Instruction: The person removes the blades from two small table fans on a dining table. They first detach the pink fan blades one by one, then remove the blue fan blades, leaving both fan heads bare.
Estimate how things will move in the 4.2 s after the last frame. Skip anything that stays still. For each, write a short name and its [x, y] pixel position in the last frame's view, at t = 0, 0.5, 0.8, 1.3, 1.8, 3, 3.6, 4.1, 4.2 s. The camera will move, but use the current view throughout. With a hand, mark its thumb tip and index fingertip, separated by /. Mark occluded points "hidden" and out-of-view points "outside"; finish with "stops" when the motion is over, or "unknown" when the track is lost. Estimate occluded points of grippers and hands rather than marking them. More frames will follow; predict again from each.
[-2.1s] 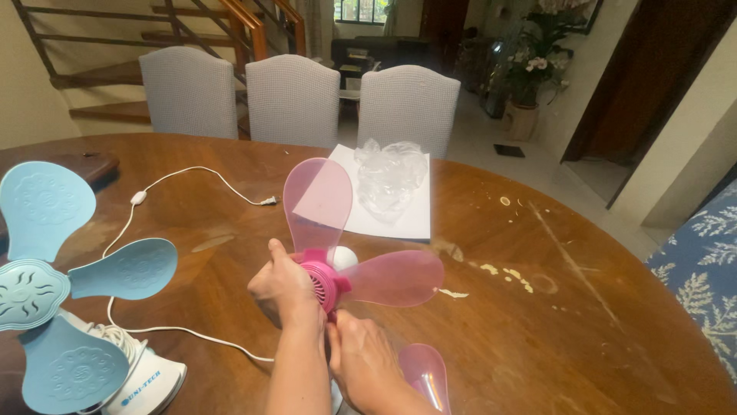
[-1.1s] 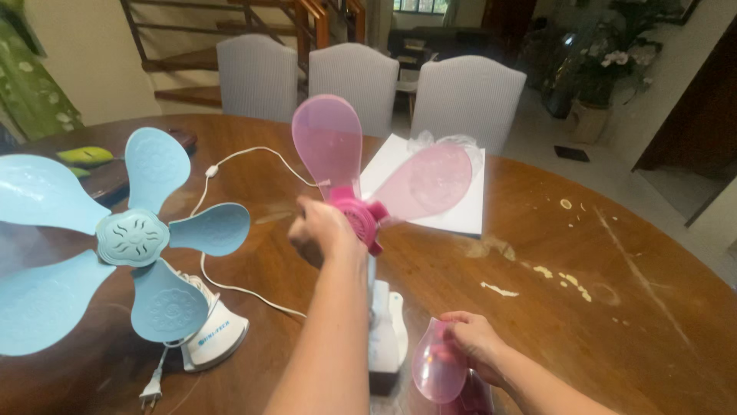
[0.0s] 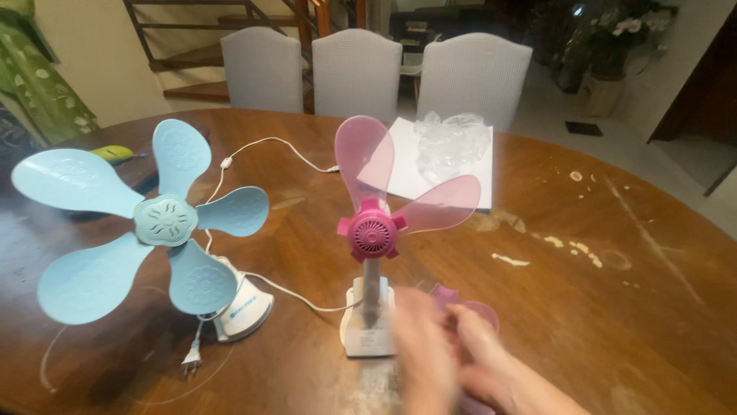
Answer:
pink table fan with white base: [372, 259] [372, 259] [372, 259] [366, 261] [366, 258] [367, 239] stops
translucent pink fan blade: [443, 300] [422, 329] stops
translucent pink fan blade: [441, 205] [441, 205] [441, 205] [441, 205] [441, 205] [384, 311] hidden hidden hidden
left hand: [406, 296]/[409, 288] [362, 268]/[403, 285] [314, 220]/[323, 227] [351, 227]/[343, 225] [369, 238]/[326, 214] [403, 246]/[358, 208] [398, 239]/[357, 211] stops
right hand: [454, 308]/[432, 318] [416, 304]/[414, 286] [465, 233]/[463, 251] [486, 280]/[474, 250] [450, 271]/[448, 260] [373, 276]/[365, 273] [383, 277]/[380, 277] [381, 277]/[373, 278] [382, 275]/[374, 273]

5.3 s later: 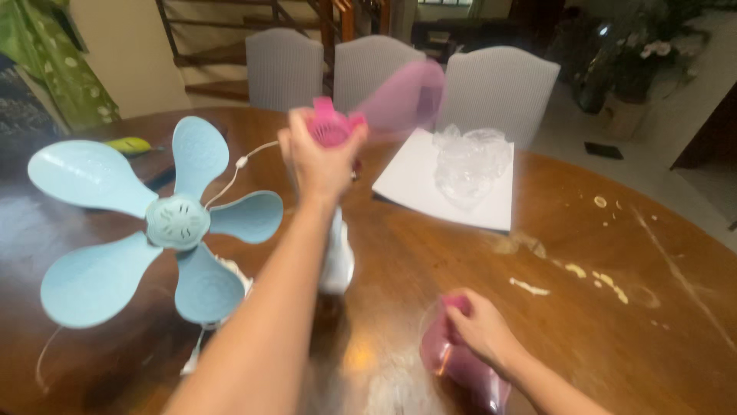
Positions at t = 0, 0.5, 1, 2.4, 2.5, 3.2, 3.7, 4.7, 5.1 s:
pink table fan with white base: [334, 144] [378, 271] [389, 230] [394, 224] [391, 225] [395, 237] [394, 238] [388, 213] [379, 229]
translucent pink fan blade: [403, 100] [441, 176] [465, 204] hidden hidden hidden hidden hidden [415, 312]
left hand: [363, 139]/[316, 129] [404, 202]/[360, 195] [427, 224]/[381, 208] [433, 226]/[374, 209] [433, 222]/[369, 206] [378, 191]/[376, 226] [362, 174]/[377, 209] [430, 194]/[382, 177] [365, 176]/[370, 208]
right hand: [452, 318]/[447, 321] [537, 336]/[546, 323] unknown

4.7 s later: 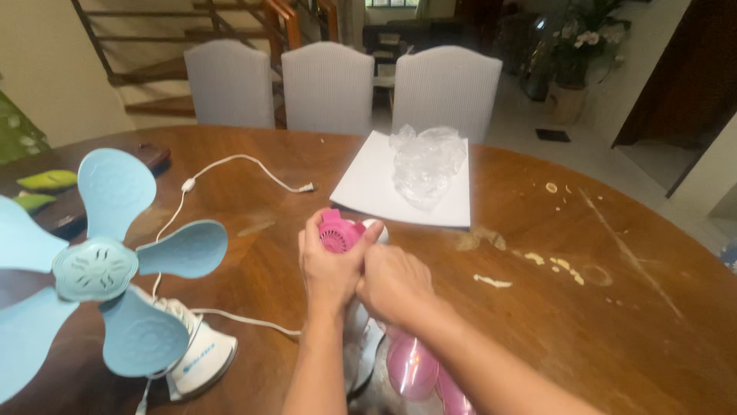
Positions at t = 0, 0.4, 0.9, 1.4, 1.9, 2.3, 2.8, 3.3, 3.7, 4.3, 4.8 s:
pink table fan with white base: [341, 239] [335, 256] [335, 249] [365, 237] [267, 171] [329, 249] [340, 238] [327, 248] [321, 269] [332, 285] [332, 285]
translucent pink fan blade: hidden [373, 349] [373, 323] [372, 299] [372, 276] [410, 264] [410, 286] [414, 350] [412, 355] [489, 354] [468, 366]
left hand: [376, 221]/[325, 206] [308, 205]/[318, 238] [302, 216]/[316, 232] [330, 206]/[343, 223] [234, 131]/[255, 150] [288, 164]/[308, 184] [306, 186]/[329, 205] [286, 212]/[315, 222] [290, 232]/[298, 239] [409, 351]/[386, 326] [402, 358]/[397, 350]
right hand: [360, 280]/[369, 283] [332, 313]/[327, 324] [333, 309]/[342, 306] [358, 301]/[364, 297] [364, 242]/[358, 251] [411, 232]/[403, 226] [419, 244]/[413, 245] [429, 311]/[421, 304] [427, 311]/[422, 307] [493, 316]/[486, 320] [466, 323]/[472, 327]

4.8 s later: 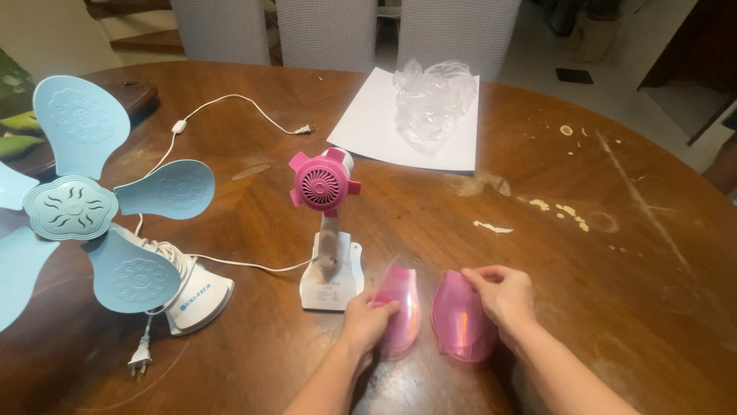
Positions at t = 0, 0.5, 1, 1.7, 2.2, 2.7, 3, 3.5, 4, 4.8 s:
translucent pink fan blade: [396, 314] [379, 339] [349, 362] [335, 376] [351, 378] [325, 370] [306, 378] outside outside [347, 376]
translucent pink fan blade: [396, 311] [383, 335] [352, 357] [339, 370] [356, 368] [337, 350] [320, 354] [275, 392] outside [352, 360]
translucent pink fan blade: [463, 314] [403, 325] [364, 342] [353, 351] [370, 341] [362, 310] [350, 306] [322, 321] [352, 343] [365, 324]
translucent pink fan blade: [461, 332] [461, 332] [461, 332] [422, 328] [387, 382] [334, 378] [319, 362] [275, 395] outside [352, 368]
translucent pink fan blade: [437, 339] [437, 339] [437, 339] [437, 339] [437, 339] [437, 339] [437, 339] hidden hidden [427, 303]
left hand: [398, 303]/[394, 296] [384, 307]/[398, 296] [352, 324]/[363, 306] [342, 337]/[355, 321] [348, 304]/[386, 306] [359, 287]/[381, 270] [350, 301]/[356, 268] [322, 317]/[331, 290] [350, 341]/[365, 312] [365, 322]/[367, 300]
right hand: [465, 273]/[471, 276] [428, 261]/[431, 273] [483, 308]/[483, 313] [454, 313]/[466, 318] [412, 286]/[407, 284] [377, 293]/[381, 247] [447, 242]/[416, 246] [404, 274]/[371, 288] [417, 287]/[386, 301] [431, 319]/[448, 308]

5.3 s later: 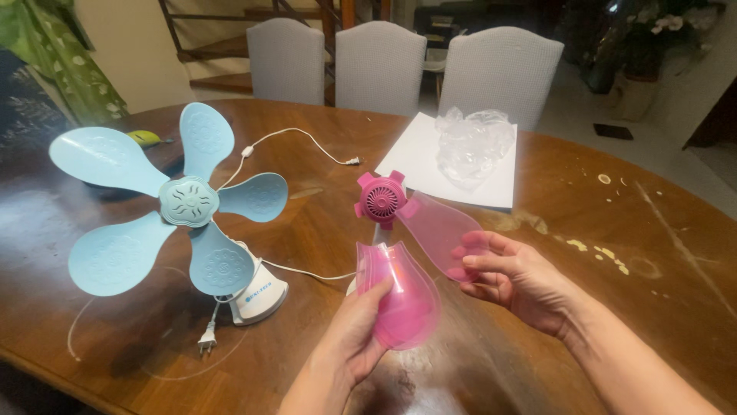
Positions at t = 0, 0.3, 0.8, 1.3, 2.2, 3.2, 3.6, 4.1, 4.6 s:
pink table fan with white base: [381, 213] [381, 213] [381, 213] [381, 213] [390, 211] [420, 218] [465, 224] [481, 223] [476, 233]
translucent pink fan blade: [396, 296] [390, 298] [392, 305] [403, 307] [378, 308] [320, 308] [354, 275] [372, 284] [413, 324]
translucent pink fan blade: [396, 296] [390, 298] [391, 306] [402, 308] [377, 309] [319, 309] [354, 275] [373, 284] [414, 323]
translucent pink fan blade: [397, 296] [391, 298] [393, 305] [403, 307] [378, 309] [321, 309] [355, 275] [374, 284] [415, 323]
translucent pink fan blade: [398, 295] [392, 297] [394, 306] [404, 307] [379, 309] [322, 308] [356, 275] [375, 284] [416, 324]
translucent pink fan blade: [444, 234] [442, 261] [441, 293] [448, 318] [417, 305] [363, 292] [390, 258] [411, 268] [525, 293]
left hand: [389, 279]/[393, 255] [387, 290]/[394, 267] [409, 293]/[404, 275] [432, 325]/[426, 287] [406, 307]/[398, 285] [351, 302]/[341, 282] [373, 270]/[368, 256] [394, 280]/[389, 265] [434, 327]/[431, 305]
right hand: [469, 262]/[463, 240] [452, 271]/[447, 259] [436, 307]/[446, 272] [465, 239]/[455, 253] [413, 188]/[420, 176] [400, 233]/[401, 243] [439, 237]/[441, 249] [463, 233]/[469, 231] [530, 300]/[519, 300]

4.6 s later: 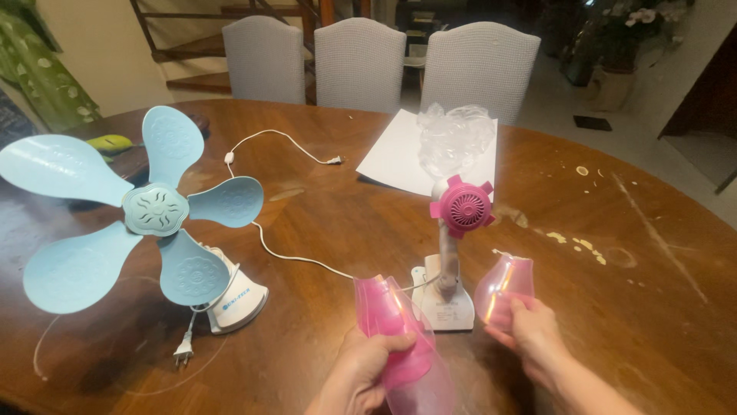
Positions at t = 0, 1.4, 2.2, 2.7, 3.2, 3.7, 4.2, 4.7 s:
translucent pink fan blade: [393, 332] [395, 335] [393, 333] [395, 319] [399, 333] [456, 320] [502, 310] [488, 310]
translucent pink fan blade: [393, 332] [395, 335] [392, 333] [432, 325] [499, 311] [497, 310] [497, 310] [488, 310]
translucent pink fan blade: [394, 332] [398, 335] [499, 312] [497, 309] [497, 309] [497, 309] [497, 309] [488, 310]
translucent pink fan blade: [395, 332] [493, 312] [497, 310] [497, 310] [497, 310] [497, 310] [497, 310] [488, 310]
translucent pink fan blade: [504, 293] [495, 311] [495, 311] [495, 311] [495, 311] [495, 311] [495, 311] [488, 310]
left hand: [414, 335]/[410, 311] [374, 305]/[403, 303] [401, 333]/[410, 316] [420, 325]/[414, 313] [404, 331]/[411, 330] [432, 322]/[428, 318] [401, 344]/[403, 335] [428, 339]/[427, 333]
right hand: [510, 299]/[500, 299] [496, 308]/[521, 306] [517, 311]/[524, 320] [464, 342]/[458, 349] [514, 314]/[524, 319] [487, 333]/[482, 332] [523, 312]/[525, 318] [505, 306]/[500, 315]

